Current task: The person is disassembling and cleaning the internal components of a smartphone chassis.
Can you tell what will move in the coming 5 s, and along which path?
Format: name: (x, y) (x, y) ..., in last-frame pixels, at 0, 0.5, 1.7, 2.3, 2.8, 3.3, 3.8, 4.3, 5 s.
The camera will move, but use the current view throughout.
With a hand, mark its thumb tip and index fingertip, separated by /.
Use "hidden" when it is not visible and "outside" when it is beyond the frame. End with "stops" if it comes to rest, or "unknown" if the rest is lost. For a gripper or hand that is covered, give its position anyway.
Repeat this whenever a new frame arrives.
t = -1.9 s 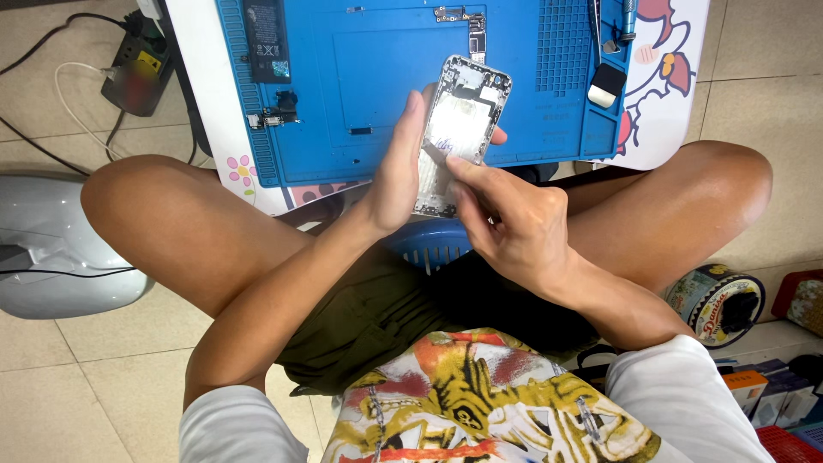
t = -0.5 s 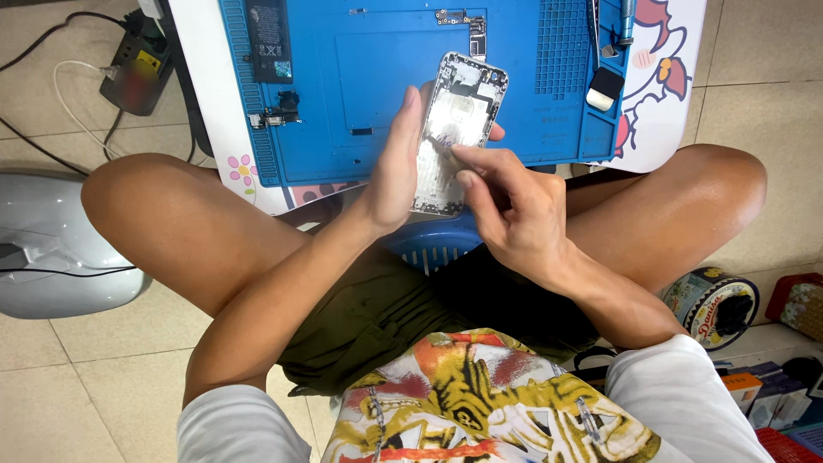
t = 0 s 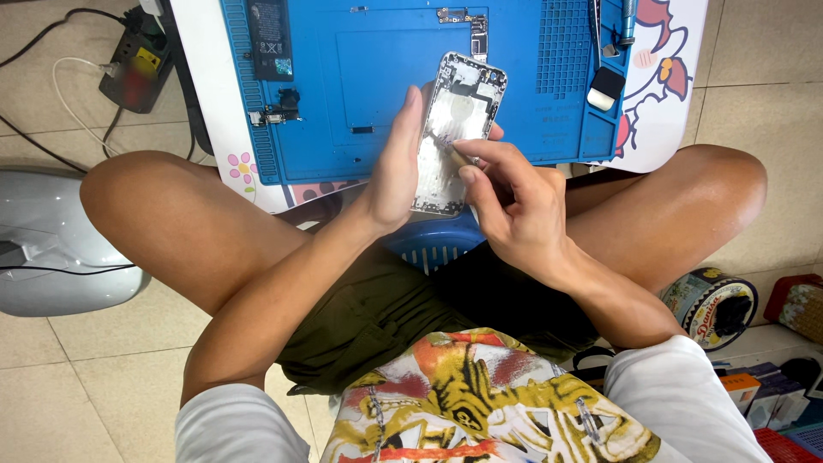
silver smartphone chassis: (457, 132) (470, 143) (435, 119) (443, 121) (463, 126) (561, 71) (582, 47) (593, 34) (582, 40)
scraper knife with brass-colored handle: (473, 171) (496, 147) (535, 115) (534, 110) (535, 127) (615, 78) (640, 55) (650, 46) (638, 53)
left hand: (411, 89)/(496, 118) (429, 98)/(470, 84) (434, 114)/(463, 109) (442, 93)/(440, 115) (451, 106)/(492, 130) (373, 34)/(352, 31) outside outside outside
right hand: (469, 168)/(463, 149) (499, 147)/(490, 128) (543, 110)/(525, 105) (542, 94)/(522, 93) (493, 133)/(492, 140) (591, 85)/(566, 105) (612, 65)/(599, 88) (625, 53)/(612, 73) (613, 57)/(604, 79)

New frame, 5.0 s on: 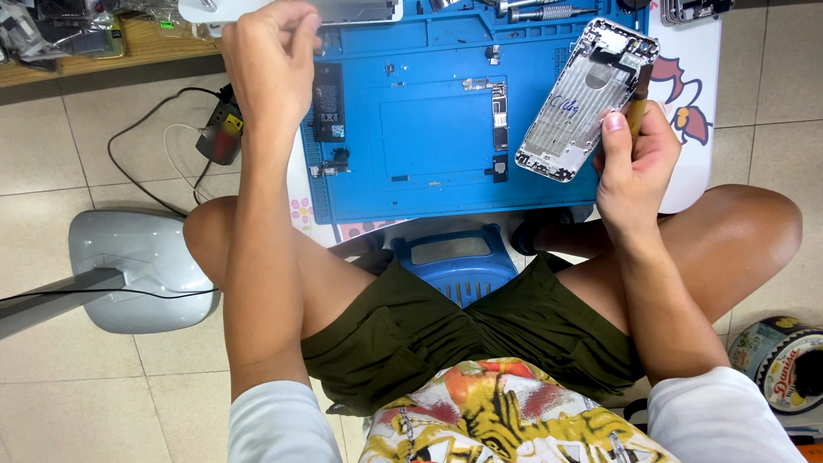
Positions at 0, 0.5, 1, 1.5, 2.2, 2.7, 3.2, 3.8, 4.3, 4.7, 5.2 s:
silver smartphone chassis: (585, 100) (576, 104) (570, 110) (566, 112) (494, 148) (454, 145) (458, 149) (462, 154) (462, 156) stops
scraper knife with brass-colored handle: (637, 109) (627, 113) (622, 121) (617, 123) (554, 146) (512, 175) (496, 181) (497, 186) (495, 187) stops
left hand: (313, 13)/(323, 17) (330, 24)/(326, 30) (321, 36)/(312, 31) (307, 52)/(316, 19) (484, 138)/(512, 129) (417, 125)/(484, 123) (424, 134)/(482, 129) (479, 171)/(482, 129) (490, 191)/(479, 141) (490, 195)/(480, 144) (490, 195)/(480, 148)
right hand: (613, 114)/(609, 131) (602, 118)/(605, 140) (596, 121)/(602, 144) (592, 123)/(595, 142) (521, 151)/(523, 162) (519, 175)/(512, 168) (507, 182)/(500, 184) (505, 186)/(499, 193) stops

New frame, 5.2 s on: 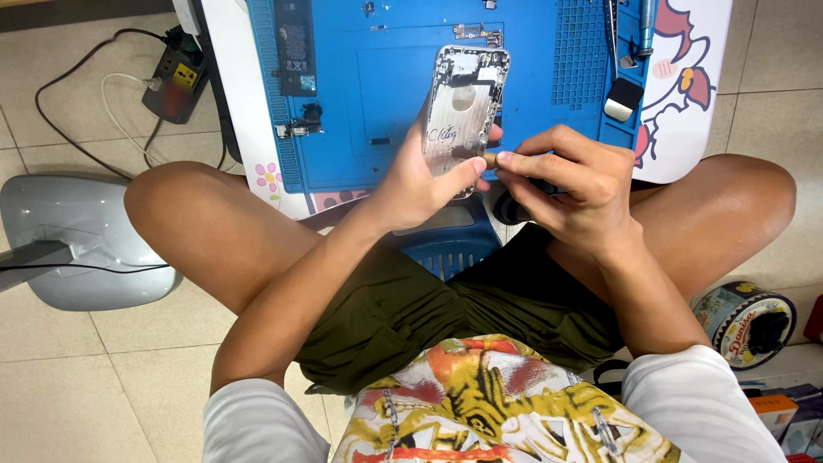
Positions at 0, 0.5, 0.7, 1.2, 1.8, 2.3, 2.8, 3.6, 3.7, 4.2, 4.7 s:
silver smartphone chassis: (462, 121) (465, 126) (468, 127) (479, 123) (467, 124) (465, 128) (467, 134) (476, 142) (479, 144) (474, 127) (482, 133)
scraper knife with brass-colored handle: (491, 161) (492, 164) (490, 164) (501, 161) (495, 163) (491, 166) (488, 169) (484, 175) (483, 177) (503, 162) (491, 169)
left hand: (485, 164)/(475, 109) (486, 167)/(480, 119) (486, 167)/(482, 120) (464, 127)/(481, 81) (426, 100)/(499, 114) (431, 107)/(499, 125) (438, 117)/(497, 136) (453, 121)/(510, 147) (447, 123)/(493, 131) (442, 97)/(510, 122) (455, 114)/(512, 139)
right hand: (503, 157)/(496, 167) (504, 160)/(497, 170) (503, 160)/(494, 170) (511, 168)/(512, 158) (510, 164)/(502, 169) (502, 165)/(497, 177) (497, 167)/(495, 182) (493, 170)/(494, 189) (491, 172)/(493, 191) (510, 167)/(511, 172) (502, 169)/(499, 181)

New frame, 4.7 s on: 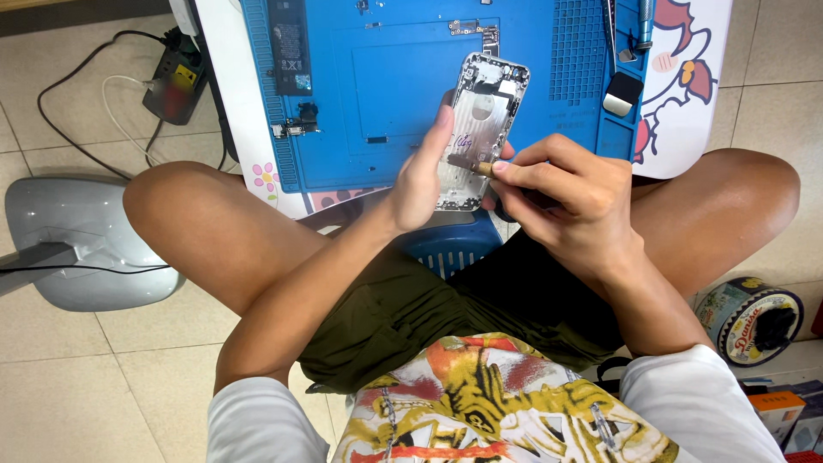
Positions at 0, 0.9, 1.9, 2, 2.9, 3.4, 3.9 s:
silver smartphone chassis: (478, 132) (476, 141) (481, 145) (480, 146) (472, 143) (453, 127) (448, 120)
scraper knife with brass-colored handle: (487, 168) (483, 177) (484, 180) (482, 179) (511, 172) (540, 123) (535, 123)
left hand: (451, 113)/(510, 137) (452, 118)/(508, 144) (450, 121)/(510, 138) (450, 122)/(513, 138) (438, 114)/(503, 116) (416, 118)/(503, 111) (410, 116)/(490, 104)
right hand: (499, 169)/(496, 181) (494, 176)/(494, 193) (493, 175)/(495, 192) (494, 174)/(496, 194) (513, 175)/(516, 171) (550, 116)/(544, 112) (547, 117)/(540, 118)

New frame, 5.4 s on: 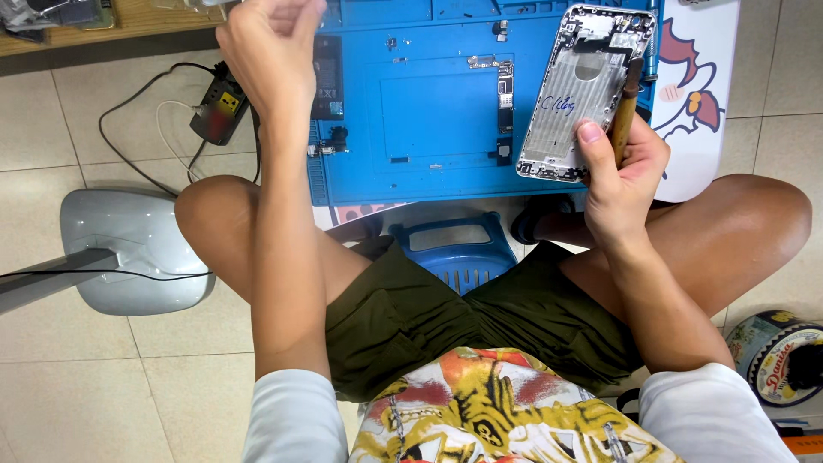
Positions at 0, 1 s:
left hand: outside/(315, 2) (303, 17)/(299, 3)
right hand: (587, 124)/(579, 120) (582, 123)/(579, 140)

